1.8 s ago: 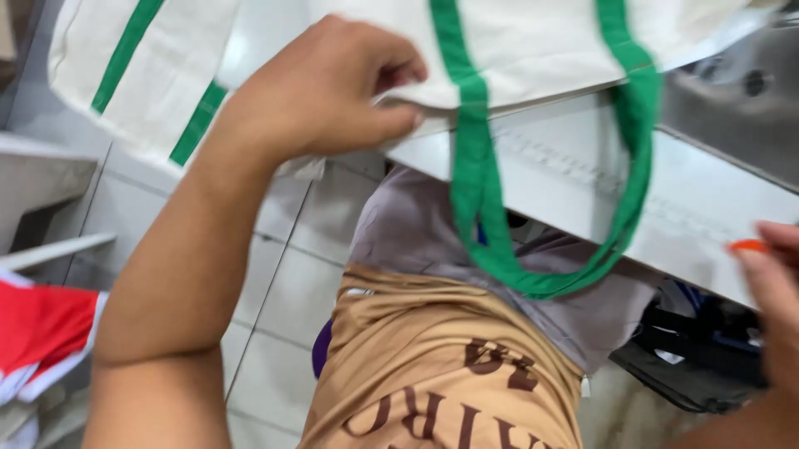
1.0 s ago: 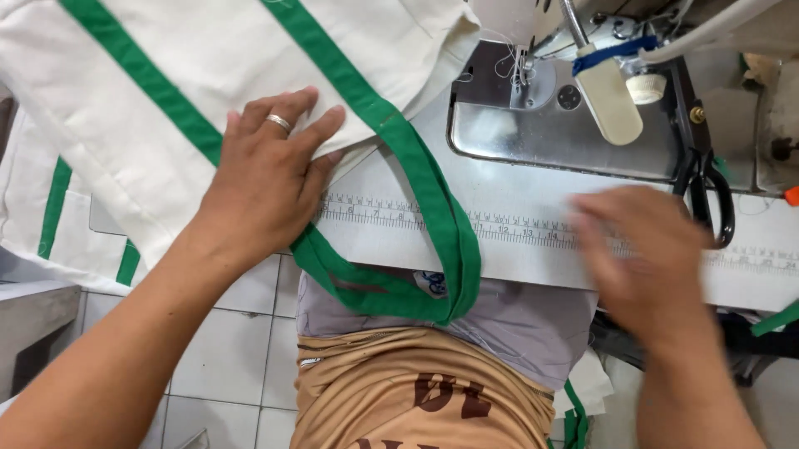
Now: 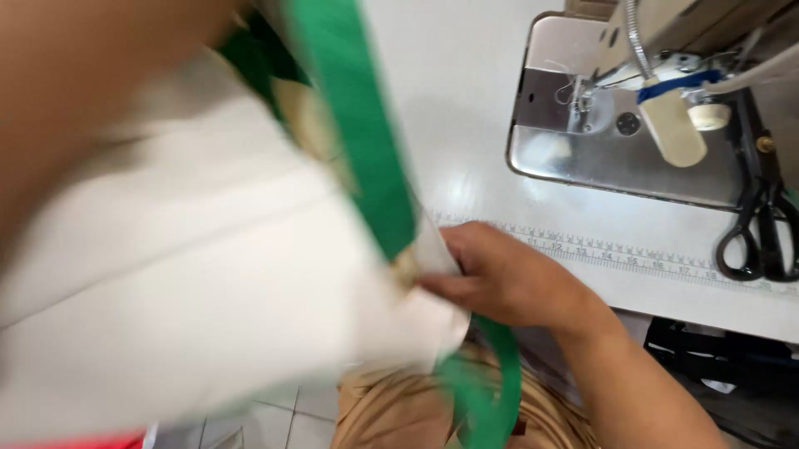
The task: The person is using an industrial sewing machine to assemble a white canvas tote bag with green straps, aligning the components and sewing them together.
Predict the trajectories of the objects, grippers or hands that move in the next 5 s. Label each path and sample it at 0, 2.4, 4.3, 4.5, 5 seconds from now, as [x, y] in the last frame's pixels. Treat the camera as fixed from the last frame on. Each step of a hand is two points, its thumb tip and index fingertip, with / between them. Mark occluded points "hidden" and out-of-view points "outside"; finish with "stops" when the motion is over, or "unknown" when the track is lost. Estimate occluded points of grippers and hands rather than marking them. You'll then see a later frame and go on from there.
white canvas tote bag with green straps: [225, 262] [442, 154] [411, 180] [411, 180] [407, 189]
left hand: [84, 191]/[92, 175] [511, 227]/[479, 157] [518, 159]/[547, 156] [527, 160]/[553, 172] [541, 152]/[533, 171]
right hand: [418, 278]/[412, 284] [564, 159]/[600, 109] [614, 292]/[617, 281] [530, 242]/[556, 241] [568, 240]/[569, 257]

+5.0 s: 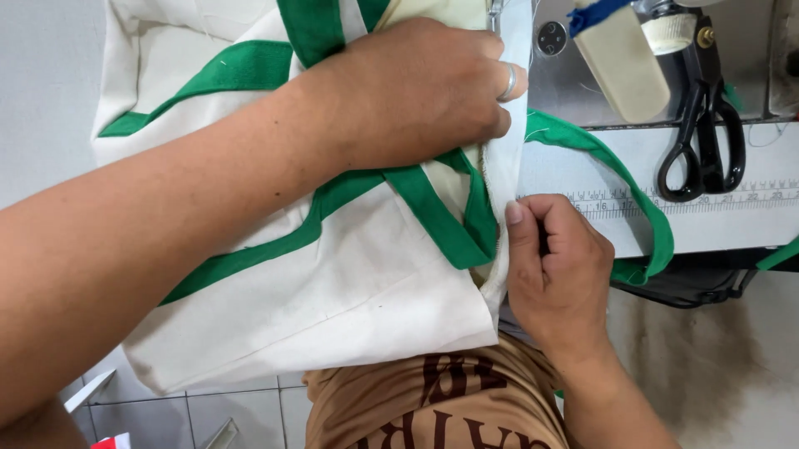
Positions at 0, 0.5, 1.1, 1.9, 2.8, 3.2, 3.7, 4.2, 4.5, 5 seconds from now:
white canvas tote bag with green straps: [306, 187] [302, 188] [301, 188] [292, 171] [308, 181] [297, 164] [298, 163] [301, 160] [336, 143] [371, 159]
left hand: [464, 99]/[459, 126] [493, 132]/[466, 131] [484, 125]/[469, 145] [472, 176]/[483, 143] [495, 188]/[494, 115] [492, 182]/[488, 79] [493, 174]/[491, 75] [486, 191]/[491, 120] [503, 227]/[503, 169] [590, 274]/[567, 245]
right hand: [515, 208]/[519, 225] [499, 200]/[517, 222] [506, 213]/[504, 186] [472, 242]/[465, 214] [500, 158]/[506, 100] [498, 153]/[498, 74] [503, 149]/[507, 68] [585, 207]/[584, 187] outside outside

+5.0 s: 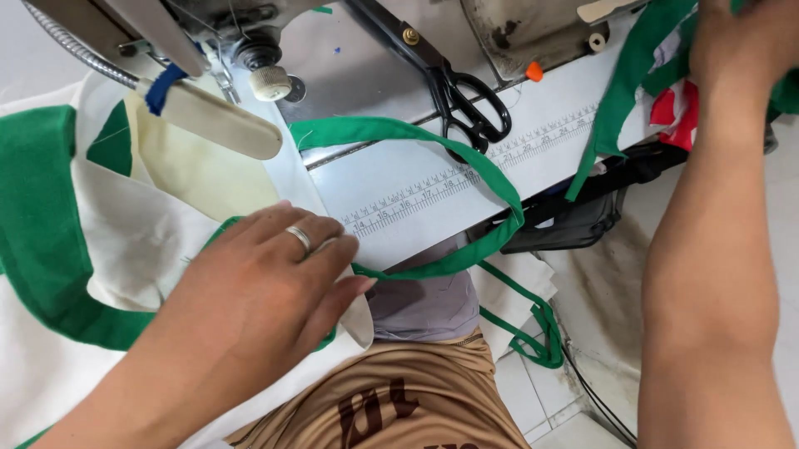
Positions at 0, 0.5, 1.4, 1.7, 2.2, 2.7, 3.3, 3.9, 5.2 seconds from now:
white canvas tote bag with green straps: [144, 256] [95, 276] [95, 276] [95, 276] [95, 276] [95, 276] [95, 276] [95, 276] [86, 270]
green fabric strip: [627, 77] [536, 168] [340, 288] [323, 266] [329, 266] [328, 271] [294, 267] [304, 277] [292, 241]
left hand: [365, 279]/[342, 261] [414, 302]/[413, 237] [307, 267]/[299, 226] [278, 249]/[266, 214] [265, 242]/[255, 289] [273, 246]/[296, 235] [215, 213]/[242, 221] [260, 224]/[262, 217] [251, 176]/[233, 158]
right hand: outside [633, 124]/[637, 124] [337, 232]/[342, 213] [331, 264]/[343, 227] [321, 248]/[326, 214] [324, 238]/[334, 226] [286, 227]/[295, 217] [289, 227]/[307, 235] [289, 176]/[291, 163]

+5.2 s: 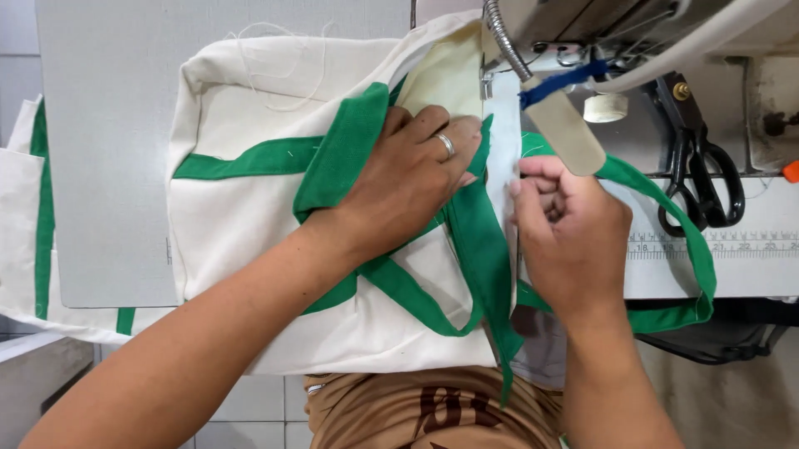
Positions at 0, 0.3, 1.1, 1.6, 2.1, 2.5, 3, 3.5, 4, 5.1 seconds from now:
white canvas tote bag with green straps: [337, 200] [328, 203] [317, 199] [320, 202] [316, 201] [316, 198] [319, 200] [323, 194] [323, 197] [330, 201]
green fabric strip: [484, 243] [482, 249] [476, 246] [488, 244] [489, 238] [483, 237] [481, 238] [485, 242] [487, 254] [491, 258]
left hand: [468, 169]/[465, 148] [439, 143]/[458, 139] [435, 139]/[452, 141] [461, 132]/[464, 127] [463, 126]/[464, 112] [459, 129]/[458, 122] [464, 126]/[466, 105] [467, 147]/[477, 132] [467, 153]/[483, 132] [478, 147]/[488, 120]
right hand: [514, 186]/[518, 174] [476, 192]/[503, 182] [521, 153]/[515, 166] [508, 180]/[515, 143] [518, 187]/[502, 152] [511, 186]/[489, 154] [512, 189]/[489, 157] [508, 197]/[491, 159] [509, 193]/[491, 158] [507, 188]/[491, 146]

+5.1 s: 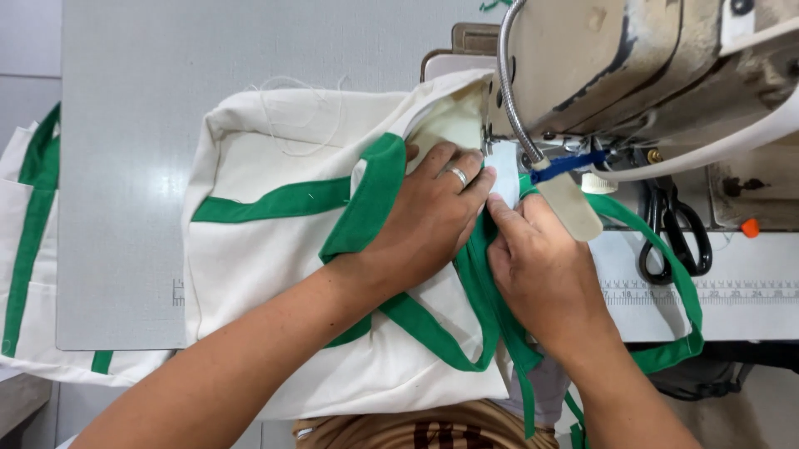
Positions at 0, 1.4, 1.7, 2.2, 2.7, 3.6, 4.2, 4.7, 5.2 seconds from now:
white canvas tote bag with green straps: [343, 243] [342, 256] [341, 248] [364, 225] [353, 224] [344, 256] [338, 250] stops
green fabric strip: [493, 299] [494, 295] [492, 305] [484, 285] [476, 284] [506, 302] [501, 296] [499, 286] [502, 289]
left hand: [481, 196]/[490, 172] [478, 195]/[485, 177] [466, 206]/[466, 189] [468, 196]/[474, 195] [462, 198]/[464, 184] [484, 266]/[485, 213] [473, 280]/[477, 254] [472, 281]/[476, 253] [470, 282]/[475, 262]
right hand: [507, 234]/[493, 196] [503, 235]/[485, 195] [494, 233]/[497, 236] [503, 220]/[498, 223] [497, 223]/[496, 220] [610, 324]/[600, 300] [507, 256]/[515, 247] [527, 247]/[522, 231] [523, 271]/[520, 234]

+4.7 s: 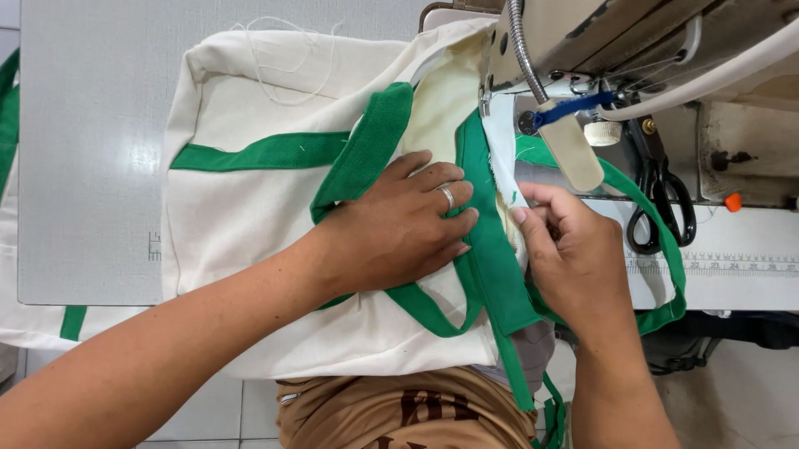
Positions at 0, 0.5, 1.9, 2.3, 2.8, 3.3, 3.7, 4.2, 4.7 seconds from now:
white canvas tote bag with green straps: [325, 206] [329, 201] [336, 193] [332, 193] [335, 192] [334, 192] [333, 190] stops
green fabric strip: [493, 249] [497, 251] [482, 247] [480, 250] [481, 253] [478, 242] [478, 234] [480, 223] [479, 213]
left hand: [466, 244]/[471, 216] [464, 245]/[471, 224] [467, 245]/[488, 215] [465, 251]/[484, 211] [465, 250]/[479, 217] [461, 245]/[489, 191] [461, 241]/[488, 175] [463, 232]/[488, 161] [460, 222]/[483, 152]
right hand: [524, 211]/[519, 196] [518, 234]/[518, 197] [497, 259]/[482, 223] [494, 275]/[479, 236] [501, 206]/[499, 165] [504, 199]/[500, 151] [504, 191]/[501, 145] [503, 187]/[498, 134] [502, 180]/[499, 129]

